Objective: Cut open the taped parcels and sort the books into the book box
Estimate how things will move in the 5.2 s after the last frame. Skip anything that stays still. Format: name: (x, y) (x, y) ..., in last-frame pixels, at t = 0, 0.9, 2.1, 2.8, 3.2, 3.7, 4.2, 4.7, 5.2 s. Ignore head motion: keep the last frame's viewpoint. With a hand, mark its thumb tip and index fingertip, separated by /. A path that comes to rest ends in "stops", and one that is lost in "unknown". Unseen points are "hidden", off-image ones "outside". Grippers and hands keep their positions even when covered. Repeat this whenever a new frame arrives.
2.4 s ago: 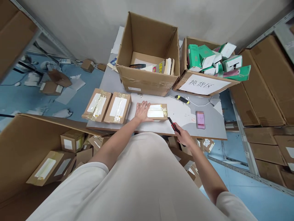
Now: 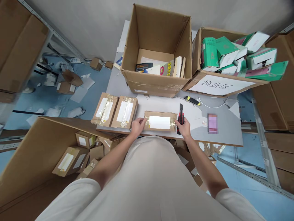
small taped cardboard parcel: (159, 122) (160, 121) (160, 120) (160, 121) (160, 121) (161, 121) (161, 121) (161, 121) (158, 112)
red and black utility knife: (181, 118) (163, 122) (162, 121) (164, 123) (173, 124) (192, 126) (180, 129) (179, 134) (179, 129)
left hand: (146, 119)/(145, 121) (153, 132)/(156, 129) (154, 130)/(156, 128) (154, 130)/(156, 127) (154, 130)/(155, 128) (155, 129)/(157, 127) (161, 131)/(160, 111) (160, 130)/(160, 110) (160, 122)/(148, 109)
right hand: (175, 121)/(178, 122) (166, 125)/(154, 122) (163, 123)/(152, 120) (168, 125)/(156, 121) (178, 125)/(166, 121) (197, 133)/(189, 122) (183, 138)/(179, 125) (181, 144)/(177, 131) (178, 132)/(179, 126)

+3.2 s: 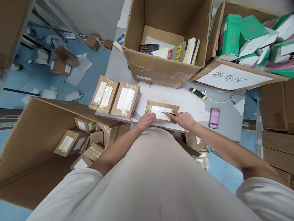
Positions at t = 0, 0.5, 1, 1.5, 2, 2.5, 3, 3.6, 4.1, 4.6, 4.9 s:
small taped cardboard parcel: (162, 112) (163, 112) (164, 113) (163, 112) (161, 102) (164, 108) (165, 107) (165, 106) stops
red and black utility knife: (176, 116) (195, 120) (183, 121) (181, 127) (182, 122) (183, 120) (189, 103) (185, 113) (184, 114) (189, 125) (190, 115)
left hand: (155, 121)/(156, 118) (157, 120)/(159, 118) (162, 122)/(163, 101) (162, 121)/(163, 101) (162, 113)/(151, 99) (158, 103)/(154, 92) (153, 111)/(147, 105) (166, 117)/(164, 98) (168, 117)/(164, 98) (168, 117)/(164, 98) (164, 116)/(167, 107)
right hand: (180, 118)/(168, 113) (200, 127)/(193, 116) (185, 131)/(182, 118) (182, 137)/(179, 123) (180, 125)/(181, 119) (180, 122)/(178, 121) (187, 106)/(186, 104) (185, 119)/(186, 108) (186, 125)/(185, 111) (190, 131)/(192, 119) (189, 122)/(193, 114)

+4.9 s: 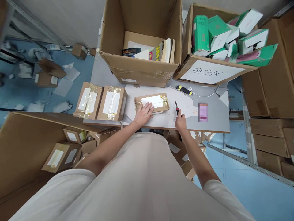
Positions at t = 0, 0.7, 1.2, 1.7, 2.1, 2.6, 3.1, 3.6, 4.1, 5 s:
small taped cardboard parcel: (152, 104) (151, 105) (151, 105) (150, 104) (150, 109) (152, 107) (152, 109) (151, 107) (149, 109) (148, 99)
red and black utility knife: (178, 111) (164, 126) stops
left hand: (152, 116)/(154, 107) (148, 118)/(153, 114) (147, 119)/(153, 115) (137, 115)/(140, 100) (136, 113)/(141, 105) (147, 114)/(144, 110) (145, 121)/(135, 100) (144, 119)/(134, 100) (143, 117)/(134, 101) unknown
right hand: (178, 118)/(181, 111) (162, 105)/(158, 98) (163, 92)/(163, 91) (161, 113)/(158, 110) (163, 119)/(157, 116) (163, 110)/(163, 110) (165, 119)/(168, 105) (142, 111)/(139, 106) (139, 109)/(139, 107) (155, 106)/(155, 100)

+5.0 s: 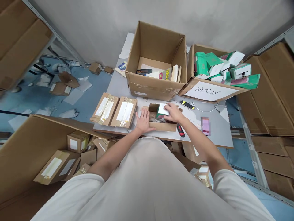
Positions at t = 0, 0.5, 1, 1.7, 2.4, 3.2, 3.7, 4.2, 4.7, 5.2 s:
small taped cardboard parcel: (160, 110) (159, 105) stops
green and white product box: (163, 111) (172, 127) (160, 125) (161, 126) (160, 125) (162, 126) (164, 128) (166, 128) (165, 127) (165, 124)
light blue bottle with silver lid: hidden hidden hidden (160, 126) (160, 126) (164, 127) (167, 129) (171, 130) (172, 128) (176, 103)
right hand: (164, 116)/(164, 111) (179, 134)/(180, 129) (161, 133)/(161, 126) (165, 118)/(164, 112) (167, 131)/(167, 130) (169, 131)/(164, 124) (170, 133)/(166, 124) (175, 133)/(171, 125) (177, 134)/(174, 123) (186, 91)/(180, 81)

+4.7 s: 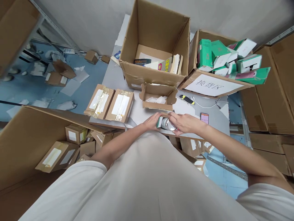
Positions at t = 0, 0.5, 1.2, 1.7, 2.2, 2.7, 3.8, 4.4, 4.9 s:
light blue bottle with silver lid: (169, 124) (173, 99) (162, 90) (158, 92) (155, 96) (161, 100) (173, 117) (159, 120) (159, 121)
left hand: (160, 130)/(163, 116) (162, 127)/(150, 104) (148, 108)/(155, 103) (142, 111)/(153, 106) (135, 113)/(145, 110) (139, 111)/(154, 111) (154, 122)/(156, 114) (153, 122)/(157, 116) (155, 123)/(157, 116)
right hand: (173, 131)/(171, 120) (184, 85)/(179, 73) (172, 69)/(166, 62) (173, 68)/(164, 60) (169, 79)/(163, 68) (187, 89)/(182, 77) (185, 120)/(186, 112) (160, 126)/(161, 122) (164, 128)/(159, 126)

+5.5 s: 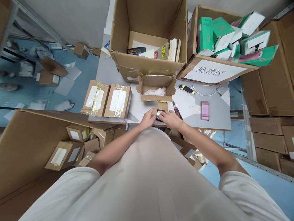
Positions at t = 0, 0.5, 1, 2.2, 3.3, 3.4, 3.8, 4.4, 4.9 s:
small taped cardboard parcel: (157, 89) (157, 89) (157, 89) (157, 89) (155, 87) (156, 87) (157, 88) (156, 97) (154, 101)
green and white product box: (160, 115) (161, 114) (163, 117) (161, 114) (243, 16) (245, 17) (234, 13) stops
left hand: (156, 117)/(158, 109) (159, 124)/(160, 117) (160, 126)/(159, 120) (150, 105)/(150, 96) (148, 98)/(149, 96) (148, 98)/(149, 95) (144, 105)/(135, 95) (144, 104)/(141, 99) (143, 109)/(140, 103)
right hand: (164, 120)/(160, 119) (174, 111)/(173, 107) (160, 118)/(170, 102) (161, 123)/(160, 116) (232, 29)/(242, 31) (235, 29)/(244, 30) (181, 98)/(184, 94) (169, 103)/(170, 99) (168, 109)/(166, 105)

